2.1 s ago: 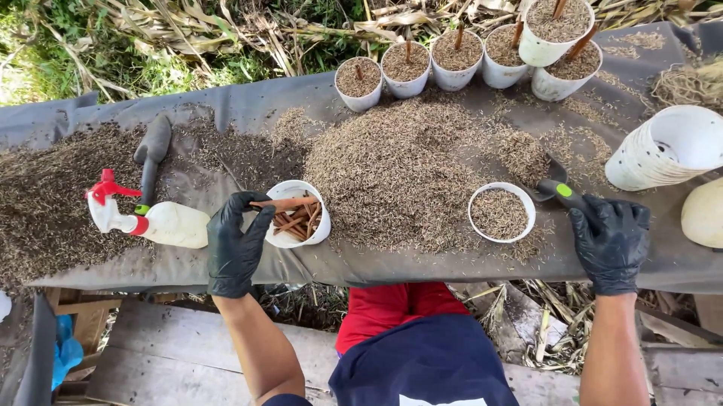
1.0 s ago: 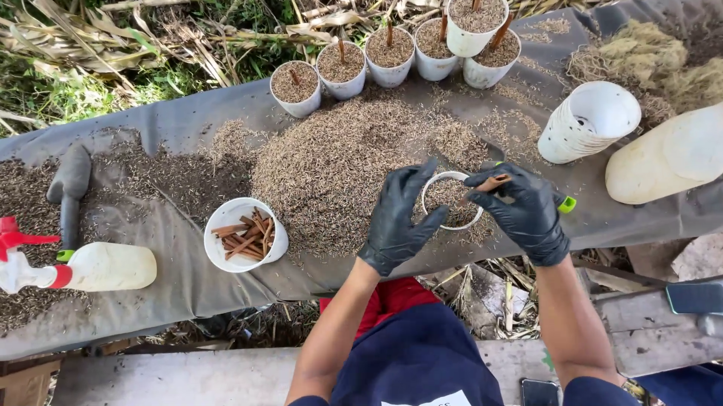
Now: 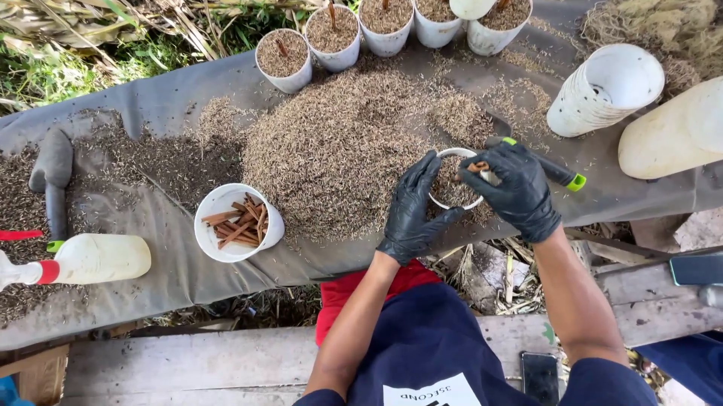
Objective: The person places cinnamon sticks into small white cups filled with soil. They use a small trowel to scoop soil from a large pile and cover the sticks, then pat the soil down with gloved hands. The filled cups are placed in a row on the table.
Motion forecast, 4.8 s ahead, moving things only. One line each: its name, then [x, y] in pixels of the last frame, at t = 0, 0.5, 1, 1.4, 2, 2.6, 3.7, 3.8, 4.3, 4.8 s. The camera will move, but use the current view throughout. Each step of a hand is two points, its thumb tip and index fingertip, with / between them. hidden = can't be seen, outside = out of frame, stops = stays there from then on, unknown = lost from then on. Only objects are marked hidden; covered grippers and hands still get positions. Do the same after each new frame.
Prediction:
cinnamon stick: [478, 168] [466, 177] stops
left hand: [465, 210]/[441, 157] [465, 211]/[442, 157] [463, 210]/[442, 156] [463, 211]/[442, 157] [451, 215]/[443, 174] [456, 217]/[450, 173] [454, 221]/[455, 193] [455, 220]/[455, 181] [457, 212]/[461, 162] [458, 212]/[459, 166]
right hand: [459, 170]/[466, 164] [452, 181]/[463, 177] [451, 179]/[458, 173] [450, 175]/[457, 170] [459, 209]/[462, 191] [460, 206]/[467, 173] [527, 169]/[534, 152] [517, 178]/[523, 160] [451, 212]/[465, 174] [453, 211]/[456, 168]

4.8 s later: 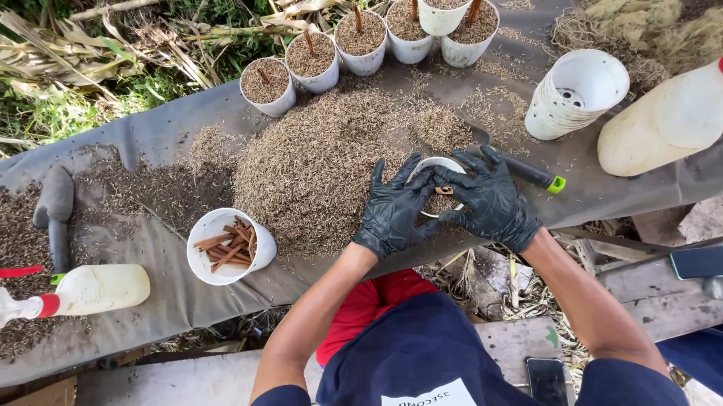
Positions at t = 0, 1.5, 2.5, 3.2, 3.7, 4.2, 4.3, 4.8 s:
left hand: [442, 224]/[440, 179] [428, 219]/[428, 191] [438, 222]/[432, 214] [440, 223]/[433, 201] [439, 207]/[435, 182] [446, 221]/[438, 172] [447, 217]/[439, 169] [443, 222]/[438, 178]
right hand: [436, 223]/[437, 181] [441, 226]/[451, 198] [441, 222]/[450, 212] [448, 224]/[449, 204] [442, 218]/[439, 205] [440, 220]/[446, 183] stops

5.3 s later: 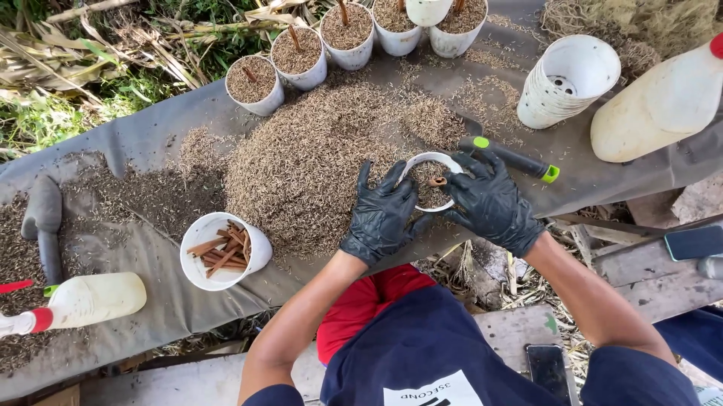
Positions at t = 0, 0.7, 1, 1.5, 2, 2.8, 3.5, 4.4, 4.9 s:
left hand: [429, 217]/[418, 188] [429, 209]/[421, 208] [438, 211]/[429, 211] [432, 217]/[424, 200] [427, 216]/[425, 194] [430, 219]/[426, 172] [425, 214]/[413, 191] [432, 210]/[424, 211] [427, 230]/[420, 184]
right hand: [438, 218]/[446, 188] [436, 210]/[445, 202] [436, 211]/[449, 204] [438, 218]/[444, 205] [431, 216]/[436, 205] [432, 226]/[448, 183] [443, 214]/[450, 188] [437, 210]/[446, 207] [437, 217]/[443, 179]

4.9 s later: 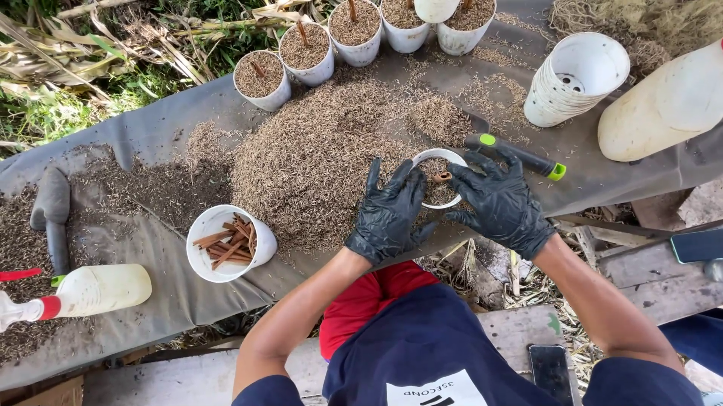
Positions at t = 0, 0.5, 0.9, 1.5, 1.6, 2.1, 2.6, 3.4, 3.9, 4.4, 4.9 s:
dark trowel with green-dotted handle: [487, 140] [487, 140] [486, 140] [544, 151] [545, 152] [542, 142] [539, 136] [558, 133] [553, 134] [555, 133] [547, 134]
left hand: [433, 226]/[427, 179] [436, 216]/[428, 157] [448, 211]/[430, 151] [448, 201]/[417, 145] [447, 202]/[417, 147] [447, 202]/[419, 145] [451, 195]/[417, 146] [453, 206]/[425, 146] [457, 200]/[422, 143] [458, 202]/[419, 142] [452, 198]/[418, 144]
right hand: [444, 213]/[450, 175] [496, 182]/[506, 142] [494, 158]/[504, 142] [563, 163]/[558, 142] [562, 162]/[555, 140] [566, 146]/[553, 125] [569, 131]/[549, 118] [599, 124]/[565, 109] [589, 136]/[562, 114] [590, 136]/[565, 112] [580, 134]/[557, 113]

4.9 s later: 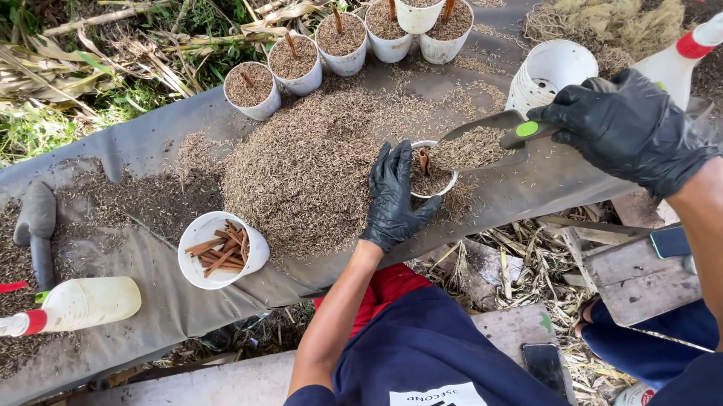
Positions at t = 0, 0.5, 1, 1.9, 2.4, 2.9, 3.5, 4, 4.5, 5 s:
dark trowel with green-dotted handle: [525, 130] [525, 129] [522, 131] [526, 121] [525, 116] [531, 111] [532, 109] [529, 127] [532, 138] [525, 150]
left hand: [439, 195]/[404, 143] [434, 194]/[412, 150] [434, 196]/[399, 142] [442, 190]/[409, 136] [446, 190]/[413, 133] [447, 186]/[419, 132] [446, 182]/[414, 129] [440, 183]/[413, 135] [433, 191]/[418, 145] [433, 190]/[416, 144]
right hand: [556, 129]/[534, 110] [552, 133]/[534, 111] [549, 132]/[530, 112] [564, 111]/[539, 98] [548, 113]/[534, 89] [556, 107]/[542, 81] [565, 103]/[542, 82] [551, 120]/[542, 97] [564, 132]/[545, 112] [566, 148]/[536, 125]

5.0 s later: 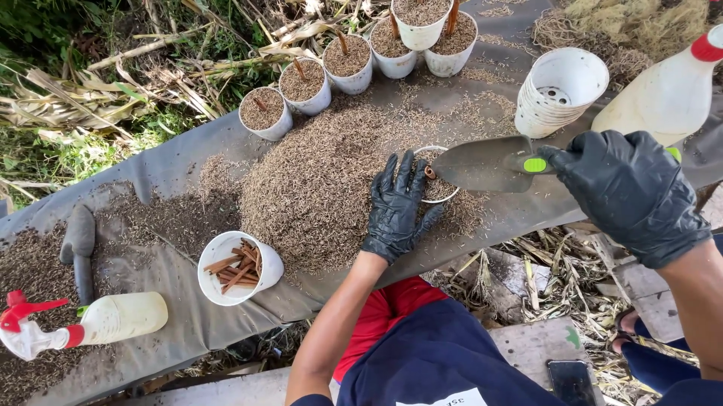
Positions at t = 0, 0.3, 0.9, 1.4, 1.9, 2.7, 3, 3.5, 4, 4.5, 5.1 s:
cinnamon stick: [429, 171] [429, 171] [429, 171] [429, 171] [429, 171] [390, 209] [420, 168] [432, 160] stops
small white cup of soil: [432, 175] [435, 173] [437, 174] [440, 174] [439, 173] [393, 209] [419, 171] [429, 164] stops
dark trowel with green-dotted handle: [533, 165] [536, 160] [529, 156] [546, 157] [509, 150] [473, 160] [549, 140] [532, 144] [531, 141] stops
left hand: [443, 205]/[424, 160] [444, 207]/[428, 161] [441, 208]/[425, 164] [448, 210]/[432, 162] [450, 205]/[422, 151] [413, 235]/[363, 189] [443, 196]/[389, 144] [446, 188]/[407, 140] [448, 188]/[405, 137] [446, 189]/[406, 137] [444, 193]/[404, 137]
right hand: [576, 162]/[542, 140] [566, 145]/[557, 126] [583, 137]/[530, 124] [564, 169]/[574, 153] [524, 163]/[527, 147] [487, 170]/[481, 151] [566, 154]/[569, 129] [554, 149]/[548, 129] [553, 147]/[549, 127] [543, 141]/[544, 126] [548, 142]/[547, 127]

